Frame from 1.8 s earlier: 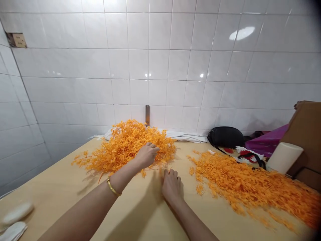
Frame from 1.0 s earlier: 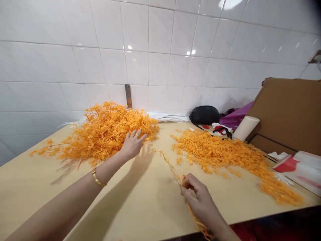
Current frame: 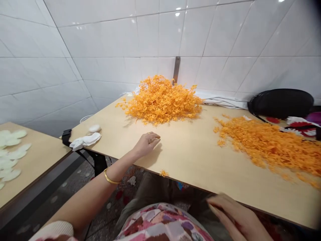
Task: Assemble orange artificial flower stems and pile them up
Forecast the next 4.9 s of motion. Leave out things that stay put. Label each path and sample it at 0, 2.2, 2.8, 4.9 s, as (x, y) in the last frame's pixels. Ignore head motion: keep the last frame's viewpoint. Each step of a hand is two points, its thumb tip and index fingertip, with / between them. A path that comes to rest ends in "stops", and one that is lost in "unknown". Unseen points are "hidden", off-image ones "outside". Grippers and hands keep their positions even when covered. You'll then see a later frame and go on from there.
orange artificial flower branch: hidden (160, 61) (174, 116) (178, 118)
left hand: (160, 139)/(162, 140) (159, 66)/(159, 66) (176, 121)/(176, 124) (182, 110)/(181, 111)
right hand: (214, 216)/(205, 206) (177, 106)/(186, 93) (179, 114)/(179, 116) (183, 119)/(184, 109)

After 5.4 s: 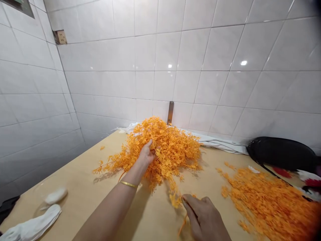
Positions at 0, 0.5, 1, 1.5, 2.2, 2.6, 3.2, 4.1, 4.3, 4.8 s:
orange artificial flower branch: (178, 201) outside outside outside outside outside outside outside outside outside
left hand: (153, 139)/(155, 142) (145, 130)/(148, 134) (209, 227)/(200, 237) (218, 226)/(215, 218) (230, 214)/(225, 212) (229, 213)/(221, 213) (231, 213)/(224, 217) (234, 221)/(229, 216) (233, 223)/(231, 219) (235, 223)/(231, 226)
right hand: (187, 202)/(182, 209) outside outside outside (230, 207)/(233, 218) (244, 190)/(246, 201) (234, 201)/(227, 194) (248, 195)/(248, 198) (243, 197)/(238, 189) (229, 199)/(233, 212)

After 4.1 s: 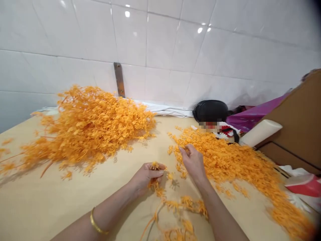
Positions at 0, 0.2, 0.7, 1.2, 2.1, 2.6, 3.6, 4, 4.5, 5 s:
orange artificial flower branch: (173, 206) (169, 213) (170, 217) (172, 214) (179, 228) outside (158, 203) (159, 201) (162, 198) (159, 203)
small orange floret: hidden hidden (136, 170) (136, 170) (136, 170) (141, 166) hidden hidden hidden hidden
left hand: (165, 174)/(164, 171) (165, 175)/(165, 173) (166, 175)/(164, 178) (162, 172)/(160, 168) (187, 218)/(190, 218) outside (150, 155)/(148, 145) (151, 156)/(150, 156) (153, 159)/(153, 156) (159, 162)/(158, 164)
right hand: (181, 149)/(182, 152) (177, 153)/(175, 148) (166, 158)/(168, 166) (182, 152)/(180, 146) unknown

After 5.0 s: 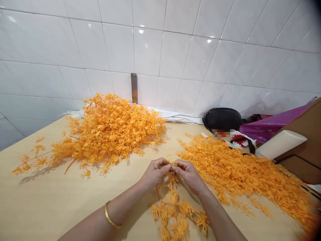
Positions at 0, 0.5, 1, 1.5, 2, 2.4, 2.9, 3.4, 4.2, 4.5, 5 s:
orange artificial flower branch: (175, 206) (172, 208) (171, 214) (174, 210) (174, 196) (168, 199) (171, 205) (172, 220) (166, 195) (168, 201) (167, 200)
left hand: (174, 165)/(172, 168) (174, 166)/(172, 171) (173, 166)/(172, 172) (165, 159)/(163, 157) (169, 161)/(166, 160) (166, 159)/(165, 161) (177, 169)/(175, 175) (180, 174)/(180, 178) (165, 157)/(164, 157) (169, 162)/(169, 164) (169, 163)/(166, 168)
right hand: (172, 165)/(173, 172) (178, 157)/(182, 167) (192, 151)/(192, 160) (181, 159)/(180, 156) (178, 164)/(179, 168) (170, 165)/(173, 169) (175, 160)/(179, 169) (203, 149)/(204, 157) (172, 165)/(173, 168) (169, 168)/(170, 170) (173, 163)/(176, 167)

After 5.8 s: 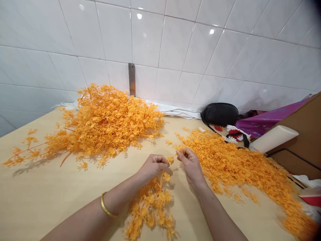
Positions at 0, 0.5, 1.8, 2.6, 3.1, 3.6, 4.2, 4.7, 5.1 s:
orange artificial flower branch: (151, 202) (154, 200) (159, 186) (173, 188) (170, 179) (169, 191) (168, 194) (160, 182) (152, 184)
left hand: (172, 165)/(170, 167) (171, 166)/(170, 166) (158, 149)/(161, 147) (167, 161)/(163, 160) (171, 158)/(169, 157) (170, 168)/(169, 167) (170, 173)/(170, 172) (170, 159)/(170, 158) (167, 162)/(167, 163)
right hand: (176, 152)/(178, 157) (189, 145)/(190, 150) (169, 154)/(167, 159) (167, 158)/(167, 155) (175, 151)/(177, 159) (194, 145)/(195, 149) (172, 154)/(170, 146) (176, 150)/(177, 156) (182, 149)/(185, 146)

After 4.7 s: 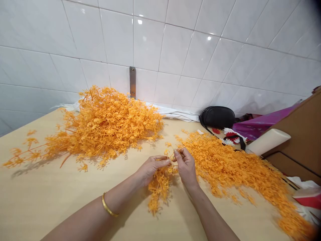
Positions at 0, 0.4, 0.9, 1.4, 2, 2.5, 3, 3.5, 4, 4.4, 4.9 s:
orange artificial flower branch: (160, 183) (152, 186) (156, 187) (156, 188) (148, 173) (151, 175) (153, 176) (158, 179) (163, 178) stops
left hand: (170, 161)/(169, 160) (167, 163)/(166, 165) (171, 165)/(169, 169) (177, 169)/(174, 172) (150, 146)/(153, 150) (152, 149)/(151, 149) (154, 149)/(152, 151) (165, 163)/(162, 163) (158, 156)/(156, 157) (159, 154)/(157, 157) (161, 154)/(158, 157)
right hand: (176, 151)/(177, 158) (181, 150)/(184, 148) (173, 153)/(176, 160) (195, 144)/(195, 153) (164, 170)/(160, 161) (182, 147)/(182, 142) (162, 155)/(161, 161) (173, 150)/(172, 157) (197, 146)/(197, 143) (164, 158)/(167, 162) (161, 161)/(161, 162)

